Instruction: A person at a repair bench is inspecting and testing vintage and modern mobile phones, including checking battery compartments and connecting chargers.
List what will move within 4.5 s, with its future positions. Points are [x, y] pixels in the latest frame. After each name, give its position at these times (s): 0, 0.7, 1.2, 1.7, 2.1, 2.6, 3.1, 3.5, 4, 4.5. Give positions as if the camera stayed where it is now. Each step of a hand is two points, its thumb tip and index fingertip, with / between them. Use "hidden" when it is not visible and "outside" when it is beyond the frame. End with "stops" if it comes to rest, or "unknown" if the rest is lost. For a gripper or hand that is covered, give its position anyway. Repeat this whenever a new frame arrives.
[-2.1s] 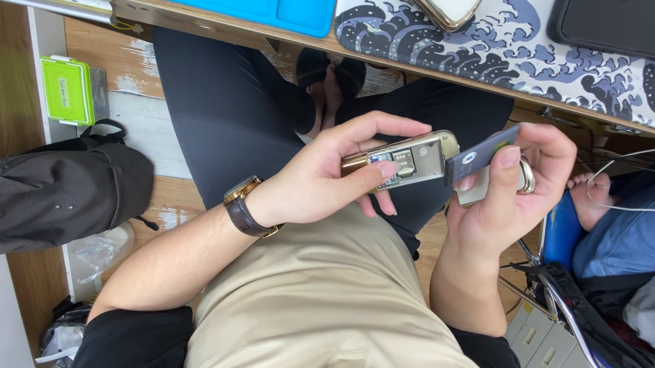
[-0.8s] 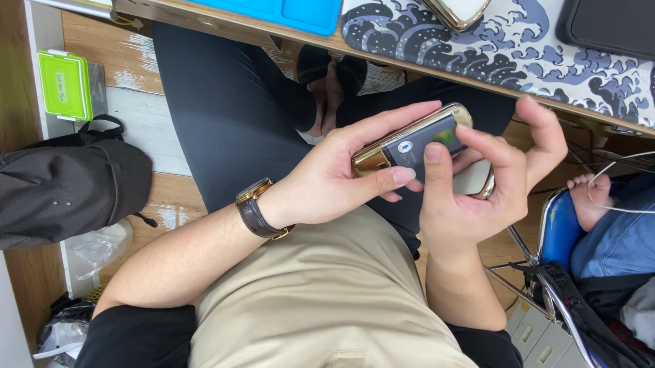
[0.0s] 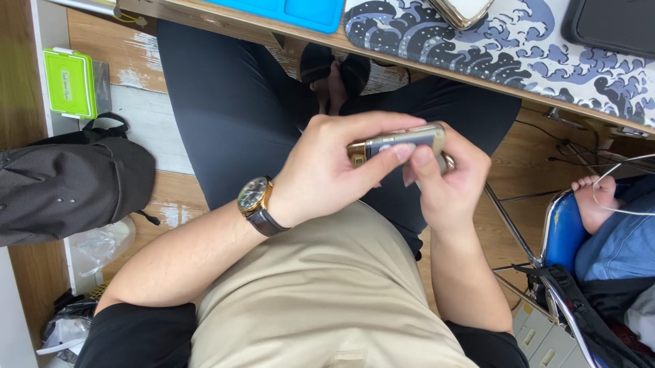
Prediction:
gold slider phone: [397, 146] [403, 96] [367, 80] [334, 64] [343, 84] [335, 72] [380, 70] [404, 76] [408, 93] [393, 104]
dark gray phone battery: [399, 147] [401, 121] [361, 106] [344, 94] [354, 103] [347, 101] [372, 97] [391, 94] [414, 90] [405, 98]
white and gold phone back cover: [446, 164] [384, 185] [413, 174] [497, 150] [399, 122] [388, 101] [386, 106] [397, 110] [389, 145] [392, 159]
left hand: [403, 153]/[419, 126] [408, 108]/[426, 43] [386, 93]/[413, 43] [295, 51]/[382, 29] [302, 107]/[393, 42] [294, 84]/[382, 27] [334, 56]/[425, 7] [385, 49]/outside [388, 47]/outside [344, 48]/outside
right hand: [417, 153]/[407, 162] [389, 152]/[358, 145] [409, 145]/[387, 141] [534, 132]/[536, 114] [416, 117]/[427, 104] [388, 136]/[405, 89] [370, 157]/[397, 90] [370, 166]/[402, 122] [357, 187]/[378, 147] [361, 207]/[391, 152]

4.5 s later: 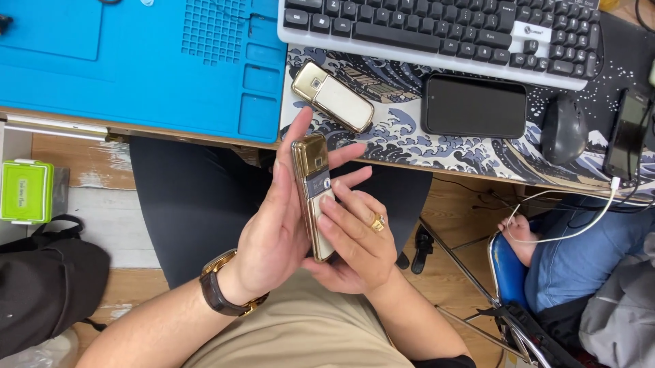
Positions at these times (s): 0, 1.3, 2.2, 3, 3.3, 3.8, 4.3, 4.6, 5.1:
gold slider phone: [313, 190] [325, 192] [327, 193] [317, 192] [320, 194] [320, 192] [303, 178] [304, 173] [296, 165]
dark gray phone battery: [319, 186] hidden hidden [318, 185] [320, 189] [312, 185] [305, 181] [306, 177] [298, 172]
white and gold phone back cover: [323, 225] [329, 209] [330, 211] [321, 221] [324, 225] [324, 210] [308, 214] [312, 220] [308, 223]
left hand: [276, 165]/[310, 117] [290, 160]/[330, 123] [292, 162]/[337, 128] [281, 156]/[332, 124] [288, 157]/[337, 124] [291, 163]/[340, 135] [274, 154]/[309, 115] [273, 145]/[307, 106] [262, 132]/[296, 93]
right hand: [307, 263]/[321, 220] [330, 255]/[328, 204] [327, 256]/[327, 208] [309, 265]/[313, 221] [307, 266]/[314, 238] [310, 252]/[312, 220] [297, 249]/[297, 225] [305, 262]/[303, 233] [303, 268]/[299, 238]

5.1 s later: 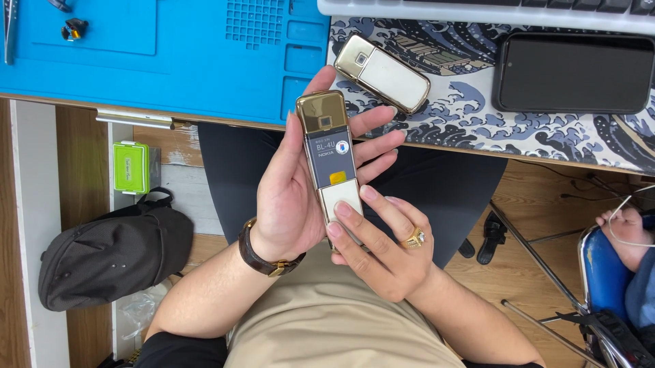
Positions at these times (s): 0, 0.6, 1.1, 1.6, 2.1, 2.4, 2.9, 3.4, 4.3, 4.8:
gold slider phone: [330, 151] [322, 151] [333, 159] [355, 171] [360, 182] [377, 185] [387, 193] [390, 189] [399, 195] [479, 227]
dark gray phone battery: [332, 158] [324, 159] [334, 157] hidden hidden hidden hidden [373, 185] hidden hidden
white and gold phone back cover: [343, 213] [337, 220] [345, 204] [361, 187] [361, 202] [378, 201] [403, 200] [412, 197] hidden hidden
left hand: [290, 118]/[331, 71] [281, 116]/[324, 72] [297, 124]/[336, 79] [316, 144]/[359, 102] [364, 185]/[386, 116] [384, 205]/[391, 164] [375, 200]/[372, 183] [381, 195]/[365, 173] [393, 204]/[392, 177] [461, 230]/[465, 213]
right hand: [335, 259]/[333, 228] [328, 266]/[326, 239] [341, 248]/[338, 218] [358, 232]/[358, 197] [396, 231]/[401, 197] [391, 208]/[394, 192] [399, 206]/[410, 173] [408, 195]/[407, 173] [416, 219]/[418, 183] [490, 247]/[492, 209]

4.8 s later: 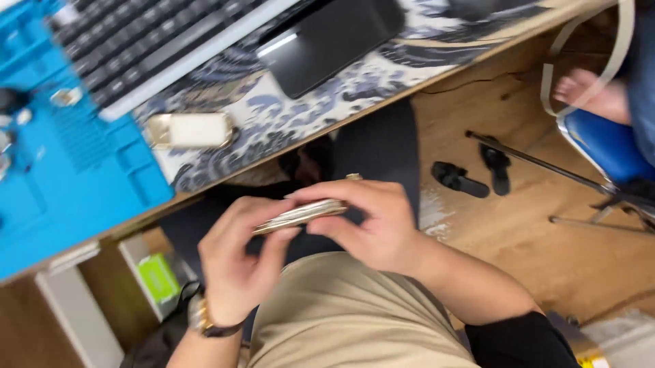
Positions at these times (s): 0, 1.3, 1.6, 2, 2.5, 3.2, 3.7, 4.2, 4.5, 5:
gold slider phone: [300, 217] [279, 208] [338, 219] [242, 197] [241, 167] [296, 112] [327, 100] [305, 86] [278, 70] [268, 100]
white charging cable: [599, 87] [599, 87] [599, 87] [599, 87] [544, 102] [454, 128] [475, 115] [460, 110] [438, 107] [412, 111]
left hand: [289, 226]/[288, 210] [260, 203]/[268, 198] [322, 284]/[300, 184] [260, 213]/[261, 196] [261, 181]/[251, 161] [285, 108]/[346, 101] [320, 92]/[367, 91] [324, 103]/[315, 63] [293, 95]/[301, 61] [283, 119]/[256, 48]
right hand: [307, 231]/[299, 196] [300, 199]/[298, 186] [343, 211]/[323, 215] [445, 125]/[433, 127] unknown

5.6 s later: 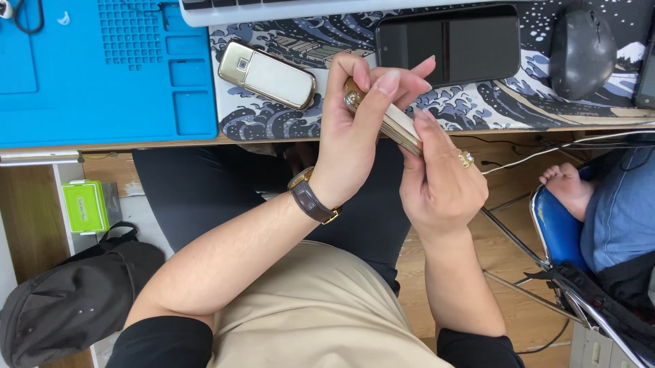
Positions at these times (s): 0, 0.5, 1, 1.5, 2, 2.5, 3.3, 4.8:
gold slider phone: [387, 120] [405, 83] [424, 75] [434, 74] [435, 89] [432, 94] stops
white charging cable: [532, 156] [549, 150] [545, 147] [551, 147] [550, 144] [547, 150] stops
left hand: [388, 79]/[363, 92] [399, 83]/[441, 60] [411, 78]/[405, 88] [408, 79]/[431, 63] [406, 97]/[429, 77] [415, 94]/[422, 50] [417, 93]/[426, 53] [413, 93]/[423, 45]
right hand: [410, 144]/[421, 119] [430, 117]/[428, 91] [436, 116]/[445, 75] [441, 114]/[445, 80] [433, 112]/[429, 92] [441, 109]/[430, 97] [438, 109]/[427, 99] [436, 111]/[428, 90]

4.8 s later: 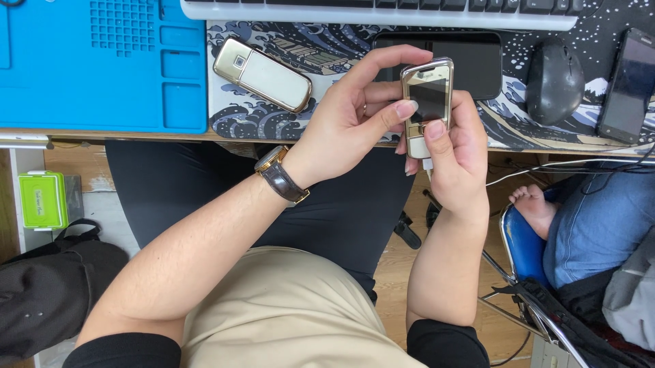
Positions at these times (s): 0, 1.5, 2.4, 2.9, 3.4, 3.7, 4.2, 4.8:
gold slider phone: [427, 107] [396, 82] hidden hidden [396, 143] [368, 114] [328, 65] [359, 77]
white and gold phone back cover: hidden hidden hidden hidden [396, 143] [374, 151] [338, 100] [363, 98]
white charging cable: [522, 172] [524, 165] hidden hidden hidden [490, 198] [446, 194] [397, 103]
left hand: [414, 105]/[425, 60] [394, 91]/[389, 22] unknown
right hand: [432, 125]/[423, 104] [413, 135]/[408, 147] unknown

